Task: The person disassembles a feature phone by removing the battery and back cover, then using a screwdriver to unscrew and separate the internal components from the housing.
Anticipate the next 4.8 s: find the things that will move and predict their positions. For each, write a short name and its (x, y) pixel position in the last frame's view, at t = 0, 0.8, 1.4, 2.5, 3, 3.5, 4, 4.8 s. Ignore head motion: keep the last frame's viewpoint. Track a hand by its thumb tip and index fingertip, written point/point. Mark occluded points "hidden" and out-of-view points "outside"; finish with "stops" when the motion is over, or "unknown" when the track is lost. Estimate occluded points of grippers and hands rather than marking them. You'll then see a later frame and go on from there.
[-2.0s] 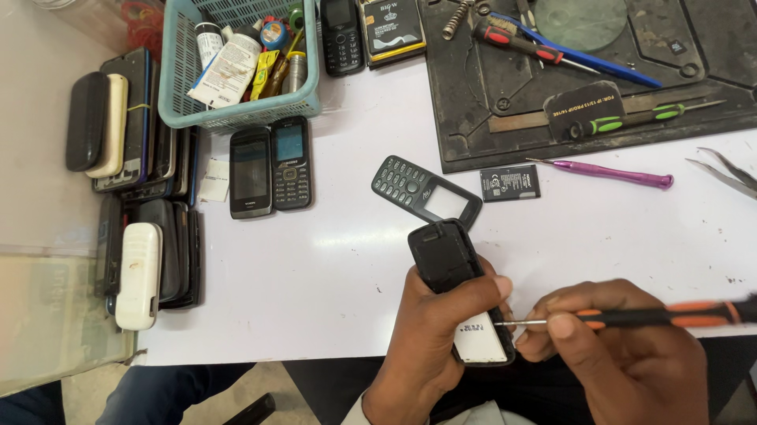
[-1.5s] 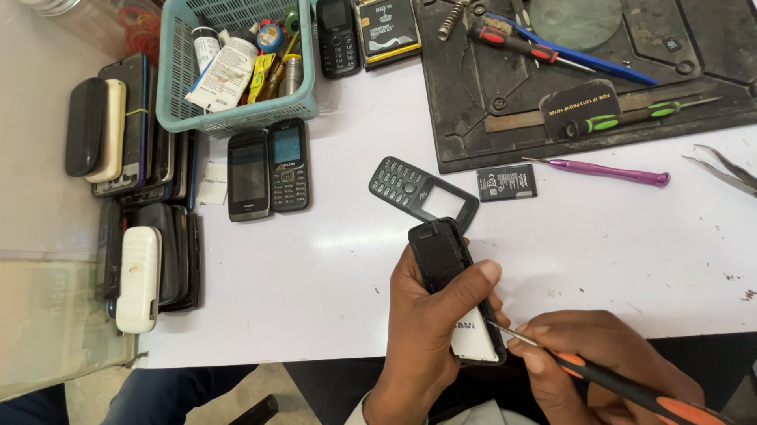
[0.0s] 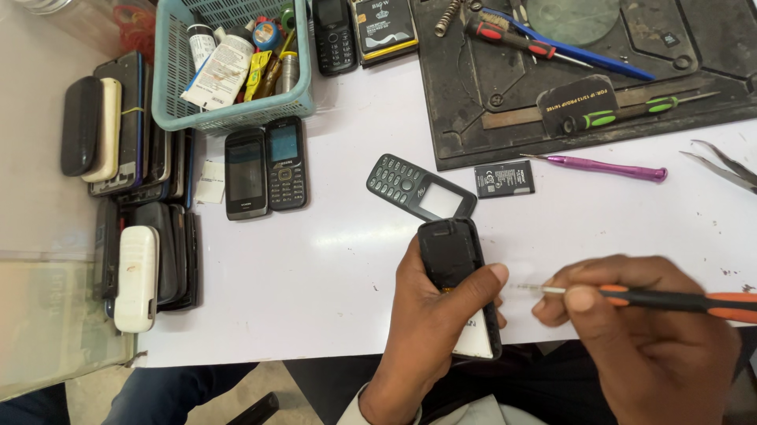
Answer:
orange and black screwdriver: (651, 299) (594, 228) (631, 282) (589, 253) (634, 267) (645, 289) (637, 306) (606, 357)
phone circuit board with white display: (459, 289) (476, 302) (466, 295) (466, 300) (449, 285) (429, 263) (466, 263) (449, 278)
black phone housing frame: (461, 289) (479, 303) (468, 296) (468, 301) (452, 286) (429, 264) (470, 266) (451, 280)
left hand: (502, 266)/(475, 247) (525, 292)/(504, 264) (510, 298)/(488, 255) (501, 306)/(488, 252) (483, 262)/(468, 240) (416, 233)/(427, 225) (450, 288)/(441, 242) (482, 321)/(438, 245)
right hand: (578, 291)/(573, 288) (552, 233)/(529, 251) (556, 272)/(559, 267) (547, 259)/(528, 274) (579, 262)/(560, 274) (591, 284)/(572, 299) (582, 287)/(566, 270) (528, 320)/(532, 306)

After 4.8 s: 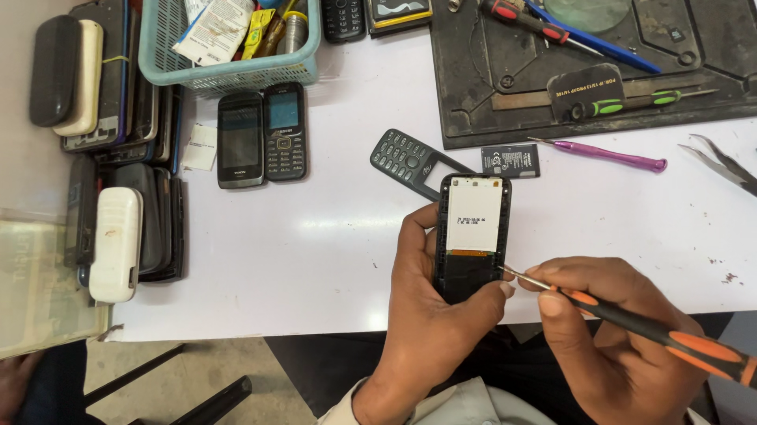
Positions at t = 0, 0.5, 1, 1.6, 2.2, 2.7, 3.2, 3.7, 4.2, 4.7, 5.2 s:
orange and black screwdriver: (629, 322) (636, 284) (645, 316) (650, 335) (653, 335) (647, 308) (646, 245) (647, 280) (620, 233) (596, 218) (586, 194)
phone circuit board with white display: (471, 246) (474, 252) (473, 252) (481, 255) (486, 258) (489, 263) (486, 261) (489, 262) (487, 254) (466, 239) (471, 222)
black phone housing frame: (473, 248) (480, 254) (483, 256) (495, 262) (500, 262) (501, 265) (500, 263) (504, 265) (523, 258) (507, 242) (512, 223)
left hand: (506, 287)/(459, 213) (510, 289)/(470, 220) (514, 291)/(470, 222) (522, 299)/(484, 225) (523, 305)/(492, 224) (525, 305)/(487, 231) (527, 292)/(487, 229) (529, 292)/(490, 229) (521, 285)/(500, 231) (498, 264)/(458, 207) (491, 252)/(463, 191)
right hand: (551, 288)/(554, 275) (563, 274)/(554, 271) (571, 288)/(578, 277) (573, 294)/(592, 278) (574, 295)/(592, 278) (573, 272)/(594, 262) (591, 234)/(572, 236) (580, 255)/(576, 254) (583, 227)/(558, 235) (548, 235)/(567, 261) (570, 222)/(591, 217)

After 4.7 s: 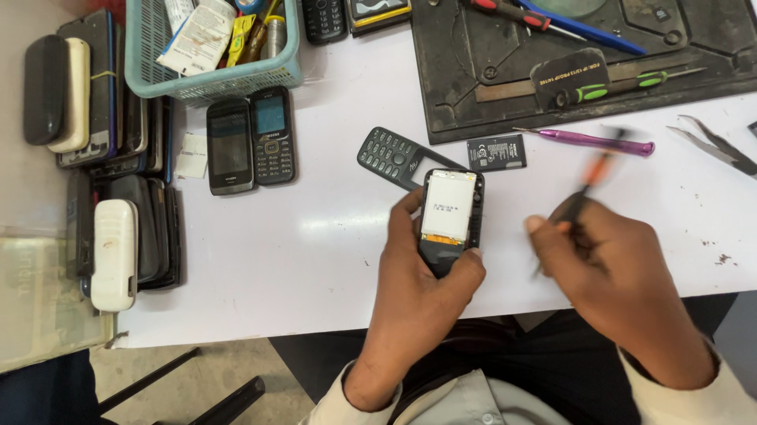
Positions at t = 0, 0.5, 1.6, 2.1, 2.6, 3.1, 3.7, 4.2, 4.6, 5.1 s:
orange and black screwdriver: (575, 205) (563, 183) stops
phone circuit board with white display: (444, 233) (447, 215) (478, 225) (460, 217) (482, 252) (488, 262) (499, 234) stops
black phone housing frame: (471, 234) (472, 215) (508, 236) (493, 221) stops
left hand: (473, 256)/(436, 201) (465, 244)/(439, 185) (485, 253)/(463, 216) (467, 246)/(449, 207) (477, 290)/(471, 233) (477, 297)/(479, 237) (465, 287)/(460, 180) (467, 213)/(463, 182) (463, 201)/(464, 171) (464, 228)/(457, 172)
right hand: (526, 224)/(547, 249) (544, 211)/(567, 205) (518, 249)/(531, 268) (528, 231)/(537, 226) (525, 281)/(517, 206) (525, 291)/(513, 246) (554, 253)/(527, 230) (562, 232)/(514, 248) (560, 234)/(511, 266) (562, 233)/(501, 260)

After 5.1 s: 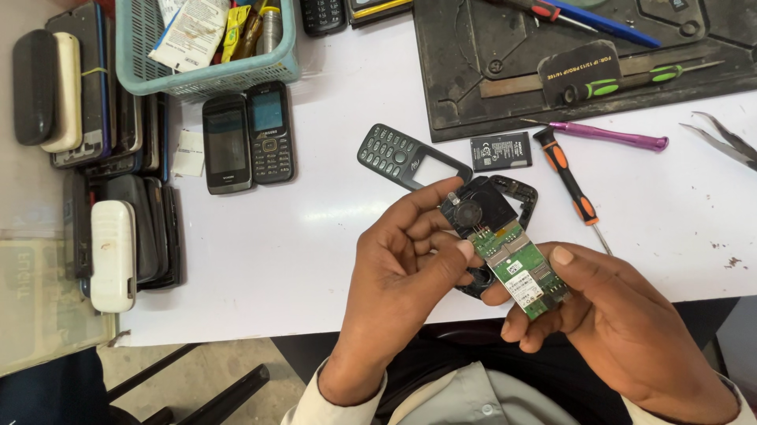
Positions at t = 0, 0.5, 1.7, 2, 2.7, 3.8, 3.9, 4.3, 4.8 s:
phone circuit board with white display: (502, 247) (500, 247) (501, 257) (578, 223) (654, 221) (598, 233) (592, 233) (587, 221) (580, 227)
black phone housing frame: (515, 207) (515, 207) (515, 207) (515, 207) (469, 216) (403, 218) (401, 222) (393, 232) (396, 240)
left hand: (463, 245)/(457, 184) (464, 246)/(462, 198) (455, 255)/(455, 213) (454, 266)/(446, 221) (466, 248)/(435, 209) (419, 231)/(405, 224) (418, 238)/(404, 228) (416, 229)/(412, 230) (352, 204)/(442, 214)
right hand: (567, 248)/(503, 273) (559, 256)/(496, 273) (551, 267)/(489, 263) (633, 245)/(559, 235) (711, 253)/(627, 225) (661, 264)/(581, 240) (653, 263)/(573, 237) (634, 258)/(568, 228) (610, 260)/(565, 234)

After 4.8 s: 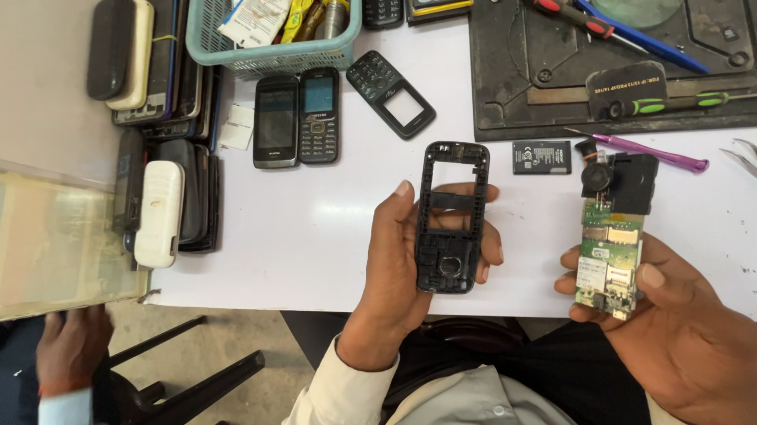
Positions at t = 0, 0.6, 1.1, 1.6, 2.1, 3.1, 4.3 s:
phone circuit board with white display: (614, 234) (614, 232) (613, 230) (612, 231) (613, 234) (597, 238) (573, 251)
black phone housing frame: (451, 217) (447, 209) (450, 200) (443, 191) (452, 195) (476, 218) (471, 186)
left hand: (405, 183)/(490, 202) (403, 177)/(500, 214) (406, 171)/(501, 196) (438, 183)/(438, 172) (454, 225)/(430, 152) (535, 257)/(527, 220) (532, 208)/(521, 180)
right hand: (644, 266)/(596, 241) (642, 263)/(596, 244) (646, 260)/(600, 242) (643, 260)/(596, 243) (648, 264)/(600, 243) (628, 273)/(590, 241) (625, 277)/(559, 254)

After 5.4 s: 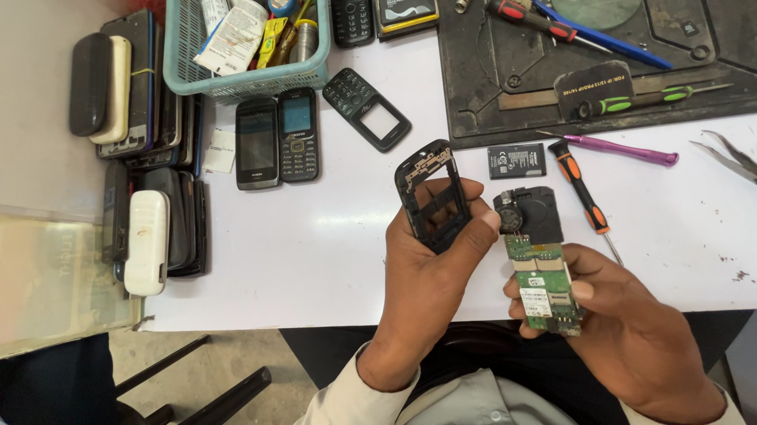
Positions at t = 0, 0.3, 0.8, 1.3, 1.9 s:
left hand: (492, 219)/(483, 194) (504, 224)/(482, 193) (507, 219)/(483, 203) (491, 221)/(481, 200) (480, 237)/(480, 200)
right hand: (582, 282)/(529, 267) (584, 281)/(533, 264) (567, 286)/(526, 271) (586, 280)/(529, 265) (588, 278)/(525, 257)

